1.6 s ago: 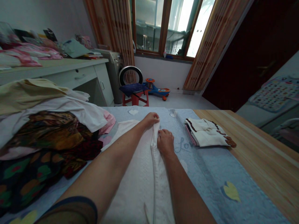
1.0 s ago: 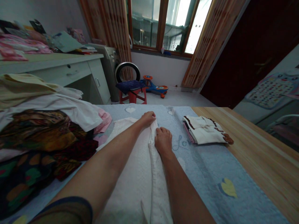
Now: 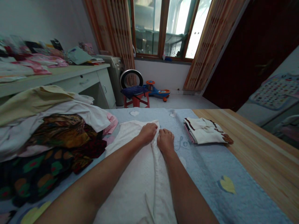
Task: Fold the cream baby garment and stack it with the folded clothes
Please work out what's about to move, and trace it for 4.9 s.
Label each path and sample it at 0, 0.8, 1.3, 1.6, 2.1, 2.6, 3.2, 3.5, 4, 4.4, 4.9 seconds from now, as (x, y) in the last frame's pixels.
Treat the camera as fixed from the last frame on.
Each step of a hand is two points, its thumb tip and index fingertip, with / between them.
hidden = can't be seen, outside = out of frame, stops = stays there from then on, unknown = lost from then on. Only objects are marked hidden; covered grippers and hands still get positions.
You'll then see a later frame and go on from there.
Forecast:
left hand: (156, 131)/(157, 129) (153, 139)/(154, 139) (153, 144)/(152, 144) (153, 142)/(152, 143) (154, 146)/(153, 141) (155, 147)/(154, 144) (154, 146)/(155, 145) (154, 146)/(156, 142) (154, 146)/(152, 141) stops
right hand: (160, 136)/(159, 131) (158, 135)/(155, 133) (156, 135)/(156, 130) (157, 135)/(156, 130) (157, 135)/(156, 130) (157, 134)/(156, 130) (157, 134)/(156, 130) (156, 134)/(156, 130) (157, 134)/(155, 131) (154, 134)/(153, 135) (154, 134)/(153, 131)

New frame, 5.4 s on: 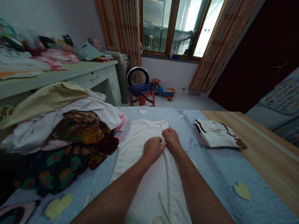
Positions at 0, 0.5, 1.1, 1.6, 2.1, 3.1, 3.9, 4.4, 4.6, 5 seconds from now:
left hand: (164, 143)/(162, 144) (161, 143)/(161, 144) (161, 144)/(163, 144) (161, 144)/(163, 143) (160, 141)/(162, 140) (161, 139)/(160, 140) (161, 141)/(161, 138) (160, 139)/(161, 137) (160, 135)/(160, 137) (161, 136)/(161, 137)

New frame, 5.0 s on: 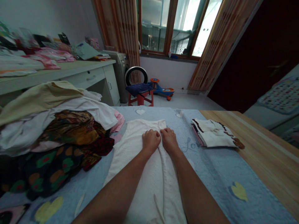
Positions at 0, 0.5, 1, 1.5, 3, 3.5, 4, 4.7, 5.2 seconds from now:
left hand: (158, 136)/(158, 137) (160, 136)/(160, 137) (159, 137)/(161, 134) (158, 138)/(161, 132) (157, 140)/(159, 128) (157, 139)/(158, 132) (154, 142)/(158, 136) (158, 138)/(159, 138) (162, 139)/(160, 136)
right hand: (162, 134)/(160, 131) (162, 134)/(160, 131) (162, 134)/(160, 132) (163, 134)/(159, 131) (161, 137)/(160, 131) (159, 137)/(160, 131) (162, 133)/(160, 132) (164, 135)/(161, 129) (161, 127)/(159, 123)

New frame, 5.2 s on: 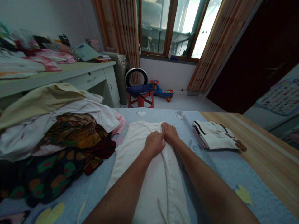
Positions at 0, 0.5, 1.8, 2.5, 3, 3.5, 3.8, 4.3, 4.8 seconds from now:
left hand: (164, 141)/(162, 139) (163, 141)/(163, 131) (163, 142)/(166, 134) (166, 161)/(170, 152) (171, 182)/(177, 169) (176, 221)/(184, 213) outside outside outside
right hand: (163, 129)/(161, 125) (163, 130)/(163, 123) (170, 156)/(167, 147) (171, 162)/(169, 157) (175, 183)/(173, 167) (179, 183)/(175, 170) (173, 169)/(167, 160) (166, 143)/(163, 142) (165, 134)/(163, 128)

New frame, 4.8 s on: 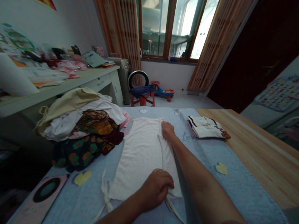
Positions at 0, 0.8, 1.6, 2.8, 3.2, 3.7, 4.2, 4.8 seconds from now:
cream baby garment with side ties: (146, 154) (146, 154) (147, 154) (147, 154) (148, 156) (150, 156) stops
left hand: (166, 187)/(175, 189) (169, 181)/(173, 171) (138, 173)/(142, 160) (124, 171)/(125, 166) (135, 173)/(138, 159) (130, 141)/(133, 140) unknown
right hand: (163, 128)/(162, 123) (159, 125)/(162, 120) (153, 137)/(155, 129) (134, 157)/(132, 147) (137, 148)/(136, 142) (141, 151)/(136, 144) (139, 153)/(136, 153) (140, 154)/(136, 151)

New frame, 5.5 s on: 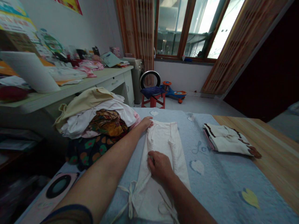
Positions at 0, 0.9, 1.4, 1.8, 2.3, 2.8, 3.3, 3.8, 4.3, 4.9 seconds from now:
left hand: (153, 122)/(153, 118) (152, 124)/(155, 123) (150, 124)/(152, 119) (154, 131)/(156, 125) (153, 130)/(156, 125) (144, 168)/(143, 170) (144, 221)/(145, 208) outside/(155, 208) (150, 208)/(151, 209) (144, 195)/(150, 182)
right hand: (150, 159)/(148, 157) (154, 158)/(151, 147) (152, 156)/(151, 152) (152, 157)/(151, 153) (152, 157)/(152, 155) (153, 156)/(151, 149) (153, 156)/(151, 149) (152, 165)/(149, 158) (147, 163)/(146, 151) (146, 165)/(147, 151)

